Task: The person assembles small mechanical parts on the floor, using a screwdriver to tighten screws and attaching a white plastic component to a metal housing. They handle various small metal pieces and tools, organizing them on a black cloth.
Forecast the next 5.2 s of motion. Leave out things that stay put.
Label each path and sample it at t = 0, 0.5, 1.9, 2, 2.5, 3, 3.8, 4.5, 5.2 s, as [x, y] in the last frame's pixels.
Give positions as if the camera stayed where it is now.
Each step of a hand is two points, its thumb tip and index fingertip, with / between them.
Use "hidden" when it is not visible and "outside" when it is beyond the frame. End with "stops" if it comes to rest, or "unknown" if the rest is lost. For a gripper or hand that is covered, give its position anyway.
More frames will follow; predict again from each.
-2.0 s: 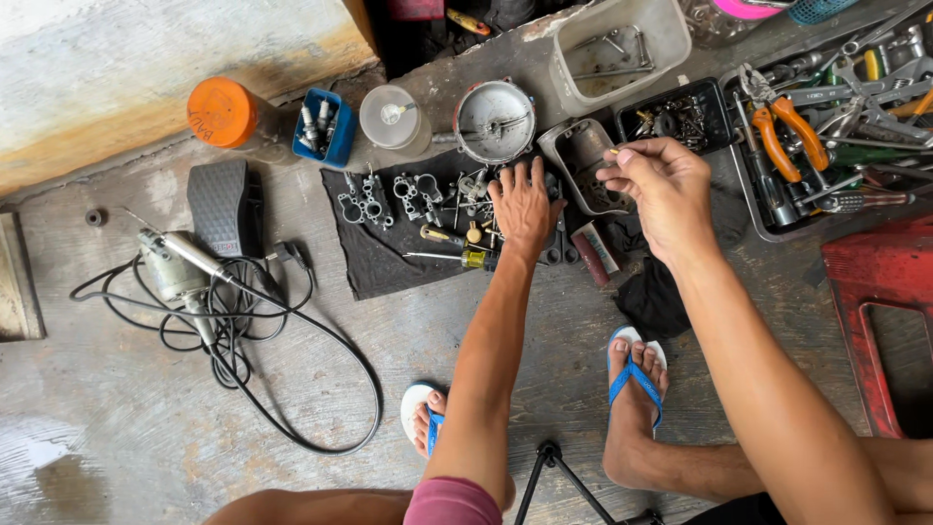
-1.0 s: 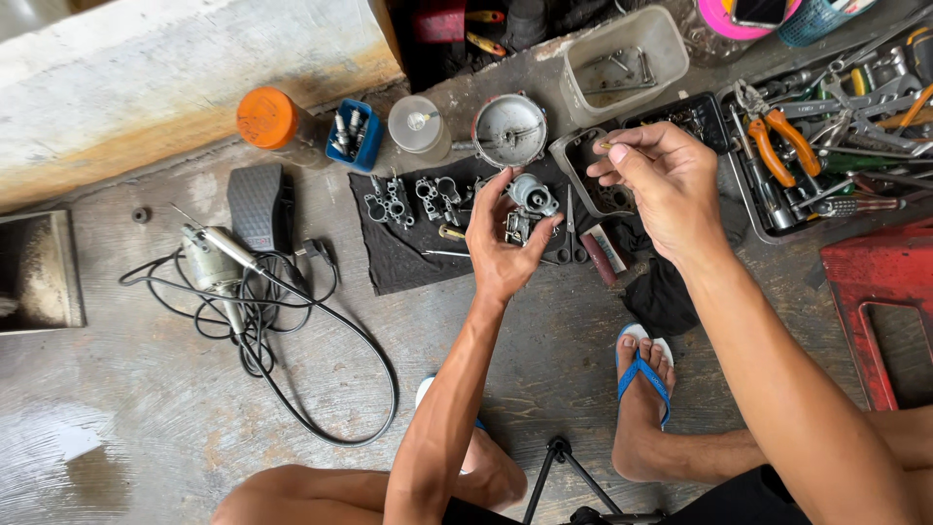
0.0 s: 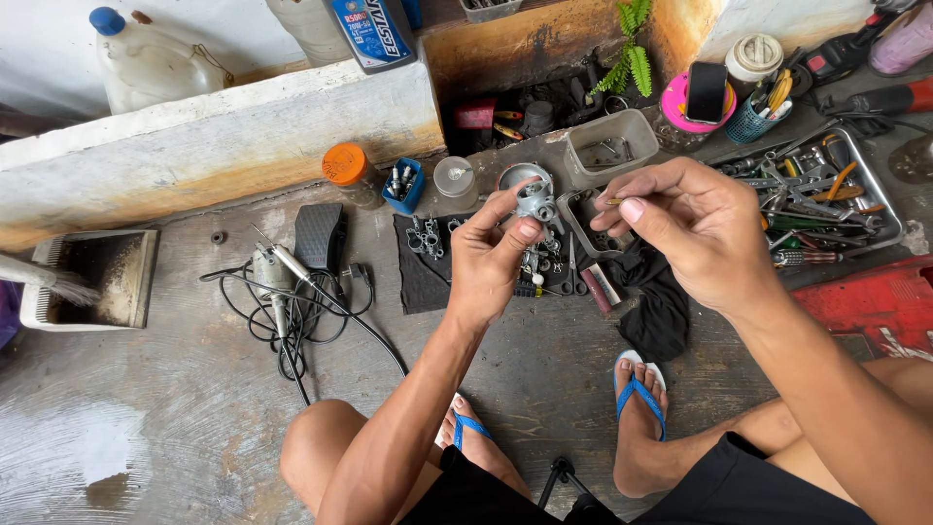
gray metal carburetor housing: [536, 204] [525, 210] [520, 211] [514, 210] [512, 222] [508, 222] [509, 228] [522, 232] [530, 246]
small brass needle valve: [614, 201] [597, 220] [574, 216] [574, 216] [567, 218] [532, 236] [524, 242] [539, 240] [562, 243]
left hand: [537, 222]/[533, 186] [515, 224]/[528, 191] [499, 214]/[507, 166] [506, 217]/[498, 163] [533, 240]/[519, 187] [529, 240]/[512, 193] [518, 241]/[497, 204] [515, 242]/[505, 202] [535, 257]/[518, 225]
right hand: [625, 209]/[624, 202] [606, 229]/[609, 218] [584, 224]/[594, 221] [581, 223]/[597, 222] [575, 221]/[582, 213] [539, 239]/[545, 231] [530, 238]/[532, 239] [550, 240]/[553, 238] [570, 242]/[574, 236]

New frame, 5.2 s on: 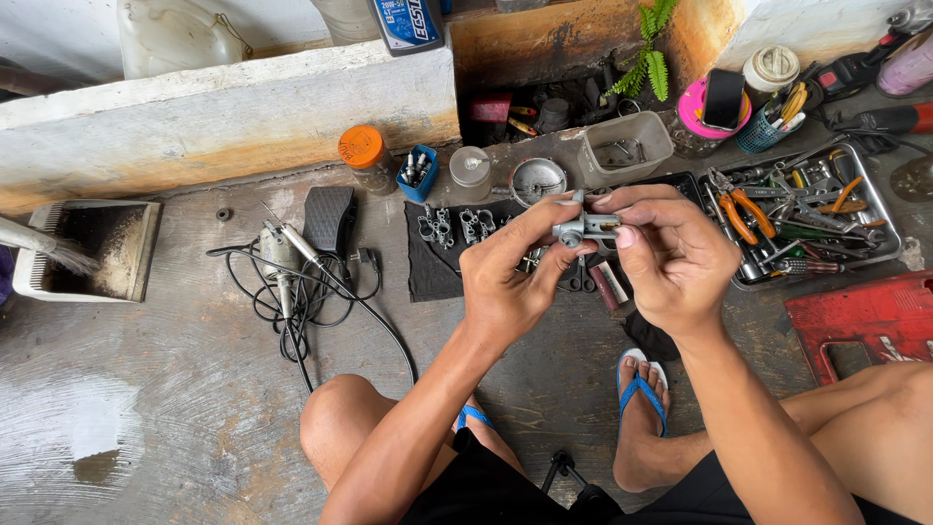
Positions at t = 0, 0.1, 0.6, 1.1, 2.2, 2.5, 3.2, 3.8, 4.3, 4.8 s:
gray metal carburetor housing: [585, 226] [585, 226] [590, 231] [584, 228] [528, 222] [547, 249] [553, 254] [555, 254] stops
left hand: [586, 238]/[576, 204] [586, 241]/[575, 204] [597, 245]/[588, 203] [592, 246]/[577, 198] [518, 227]/[531, 175] [568, 259]/[550, 222] [575, 261]/[560, 232] [580, 263]/[567, 227] [584, 260]/[573, 226] [584, 259]/[576, 224]

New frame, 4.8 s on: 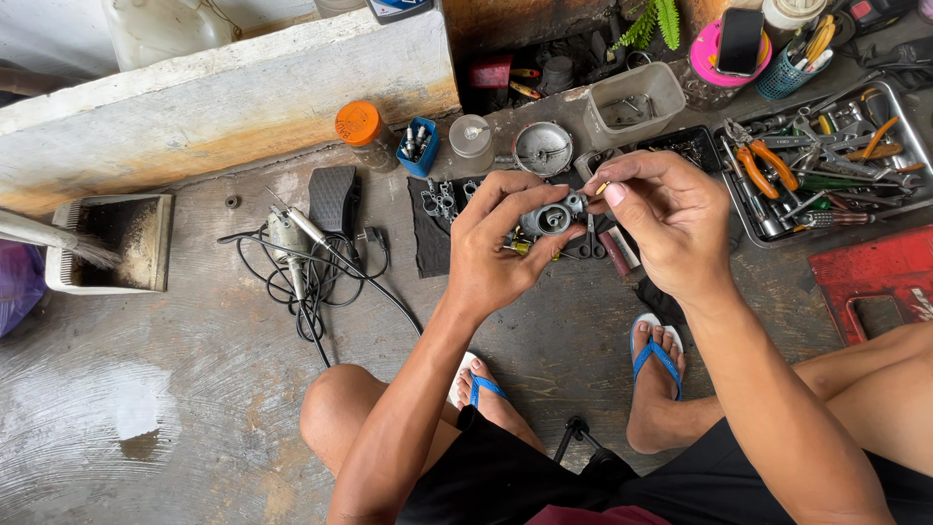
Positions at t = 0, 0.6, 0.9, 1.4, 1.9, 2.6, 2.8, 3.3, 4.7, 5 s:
gray metal carburetor housing: [553, 216] [547, 200] [537, 199] [531, 193] [536, 192] [562, 220] [558, 222] [552, 233] [546, 219] [540, 217]
small brass needle valve: [601, 188] [602, 186] [593, 190] [563, 195] [547, 183] [549, 198] [544, 204] [538, 214] hidden hidden
left hand: [576, 220]/[565, 183] [559, 213]/[541, 186] [515, 191]/[517, 175] [504, 178]/[521, 196] [509, 186]/[533, 172] [542, 215]/[545, 179] [543, 218]/[544, 185] [540, 235]/[542, 203] [533, 208]/[532, 196] [526, 210]/[526, 199]
right hand: [610, 187]/[610, 178] [615, 187]/[617, 177] [602, 191]/[603, 183] [575, 194]/[579, 186] [561, 175]/[557, 173] [555, 188]/[544, 189] [551, 194]/[540, 197] [544, 203]/[533, 205] [545, 187]/[535, 185] [541, 189]/[533, 183]

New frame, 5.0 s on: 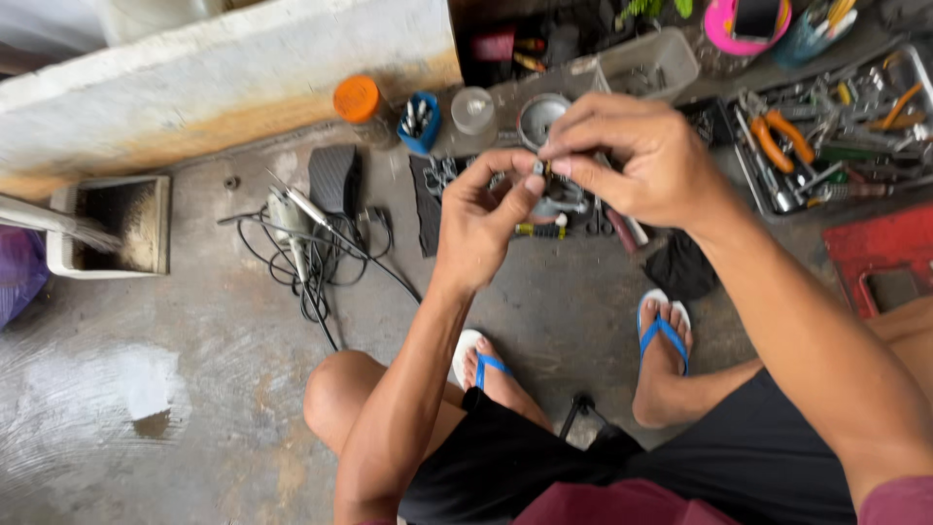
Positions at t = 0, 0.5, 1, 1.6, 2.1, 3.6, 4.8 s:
gray metal carburetor housing: [551, 191] [536, 190] [509, 189] [525, 170] [566, 181] [549, 189] [559, 178]
white plastic float: [561, 220] [561, 220] [562, 226] [595, 155] [597, 148] [588, 152] hidden
left hand: [537, 184]/[536, 172] [521, 179]/[518, 172] [504, 175]/[504, 169] [518, 164]/[516, 158] [549, 173]/[544, 159] [539, 181]/[536, 168] [543, 178]/[566, 141]
right hand: [553, 162]/[545, 155] [581, 138]/[569, 131] [558, 227]/[566, 222] [592, 169]/[591, 146] [606, 170]/[607, 134] [563, 168]/[560, 151] [601, 166]/[598, 146]

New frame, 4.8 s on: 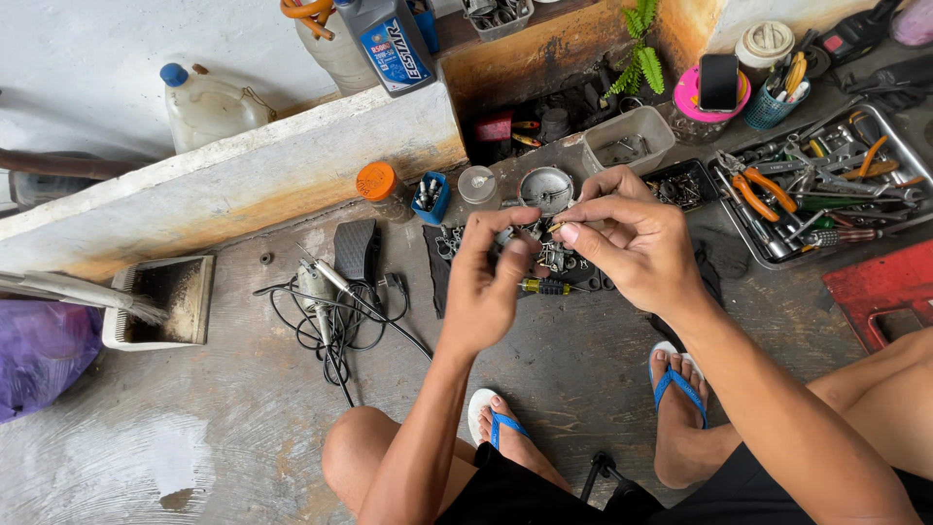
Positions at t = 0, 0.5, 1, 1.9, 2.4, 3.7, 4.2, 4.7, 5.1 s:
gray metal carburetor housing: [534, 242] [503, 253] [505, 255] [492, 236] [511, 248] [506, 217] [530, 228] stops
small brass needle valve: [555, 227] [523, 224] [526, 218] [532, 206] [567, 202] [568, 192] hidden hidden hidden
white plastic float: hidden [551, 223] [542, 231] [555, 196] [587, 188] [590, 179] [553, 201] [541, 202] [539, 203]
left hand: [520, 242]/[536, 213] [513, 230]/[515, 227] [515, 235]/[515, 232] [503, 251]/[470, 172] [540, 258]/[492, 232] [503, 238]/[493, 204] [509, 239]/[509, 208] [514, 242]/[513, 216] [514, 242]/[510, 216]
right hand: [568, 230]/[564, 215] [551, 234]/[531, 199] [542, 251]/[554, 188] [565, 208]/[558, 181] [599, 201]/[596, 174] [600, 192]/[597, 166] [562, 215]/[558, 189] [547, 215]/[543, 192] [546, 216]/[541, 191]

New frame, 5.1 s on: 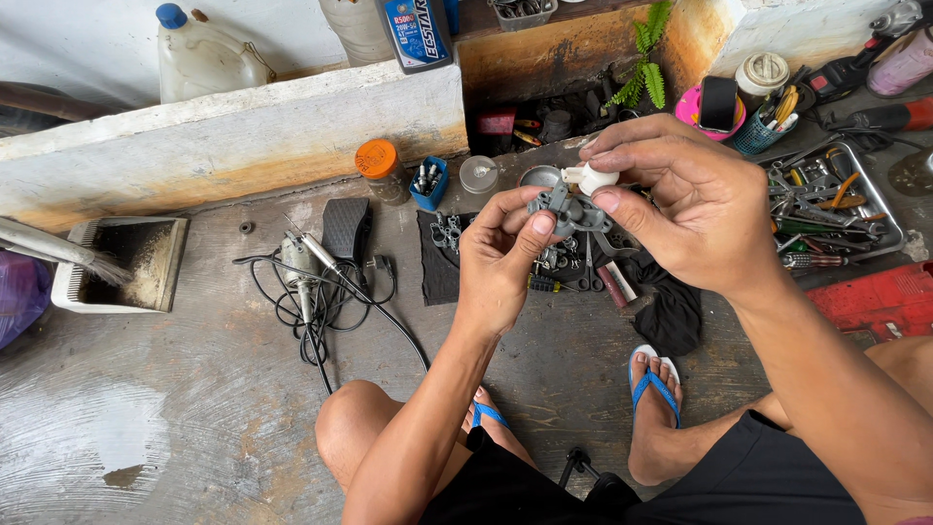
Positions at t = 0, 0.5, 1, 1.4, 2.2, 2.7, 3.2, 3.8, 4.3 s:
gray metal carburetor housing: [570, 213] [569, 212] [569, 212] [568, 213] [564, 216] [556, 213] [552, 214] [552, 218] [508, 213]
white plastic float: [595, 178] [590, 182] [589, 184] [585, 185] [576, 192] [567, 188] [557, 186] [560, 187] [513, 186]
left hand: [547, 221]/[543, 196] [547, 222]/[543, 198] [549, 226]/[543, 200] [553, 225]/[544, 178] [552, 227]/[550, 181] [545, 222]/[542, 175] [537, 223]/[533, 187] [539, 225]/[535, 192] [500, 219]/[493, 192]
right hand: [598, 192]/[600, 165] [593, 197]/[594, 169] [592, 198]/[594, 171] [595, 196]/[588, 172] [592, 196]/[577, 177] [585, 188]/[564, 171] [569, 189]/[555, 172] [580, 190]/[560, 158] [586, 173]/[569, 165]

